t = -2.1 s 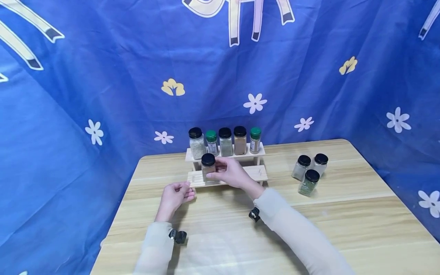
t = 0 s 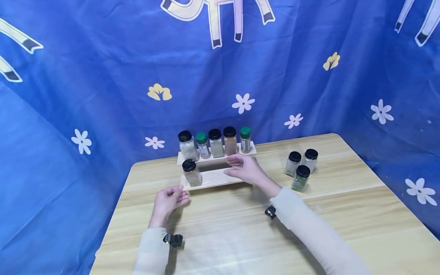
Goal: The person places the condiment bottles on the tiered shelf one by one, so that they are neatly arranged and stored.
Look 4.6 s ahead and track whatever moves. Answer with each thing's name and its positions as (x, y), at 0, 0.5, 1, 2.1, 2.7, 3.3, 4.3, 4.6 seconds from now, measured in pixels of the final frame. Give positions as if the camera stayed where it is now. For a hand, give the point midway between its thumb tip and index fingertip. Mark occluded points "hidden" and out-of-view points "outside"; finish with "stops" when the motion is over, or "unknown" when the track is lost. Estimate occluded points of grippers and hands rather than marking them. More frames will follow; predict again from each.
black-capped jar of green herbs: (300, 178) (300, 178) (300, 178) (300, 178) (282, 158) (231, 153) (208, 169) (209, 169)
right hand: (214, 166) (248, 155) (287, 156) (290, 179) (271, 159) (219, 155) (195, 169) (196, 170)

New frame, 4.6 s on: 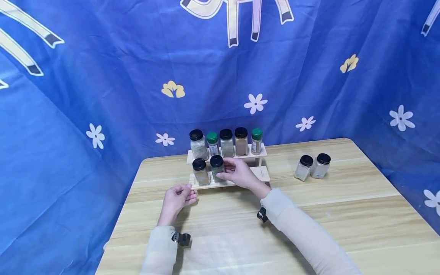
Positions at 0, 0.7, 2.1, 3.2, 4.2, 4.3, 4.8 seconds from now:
black-capped jar of gray powder: (321, 166) (321, 166) (321, 166) (325, 167) (307, 141) (298, 140) (258, 148)
right hand: (205, 169) (217, 170) (314, 153) (313, 165) (297, 141) (288, 141) (247, 149)

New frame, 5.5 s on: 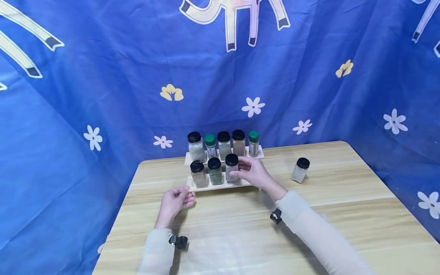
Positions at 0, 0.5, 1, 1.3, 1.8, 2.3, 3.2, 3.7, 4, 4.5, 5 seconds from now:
black-capped jar of pale powder: (300, 170) (300, 170) (300, 170) (300, 170) (300, 170) (303, 171) (295, 164) (272, 157) (256, 162) (250, 167) (249, 168)
right hand: (219, 168) (220, 170) (235, 164) (258, 154) (289, 149) (289, 164) (283, 163) (258, 158) (244, 161) (238, 167) (239, 170)

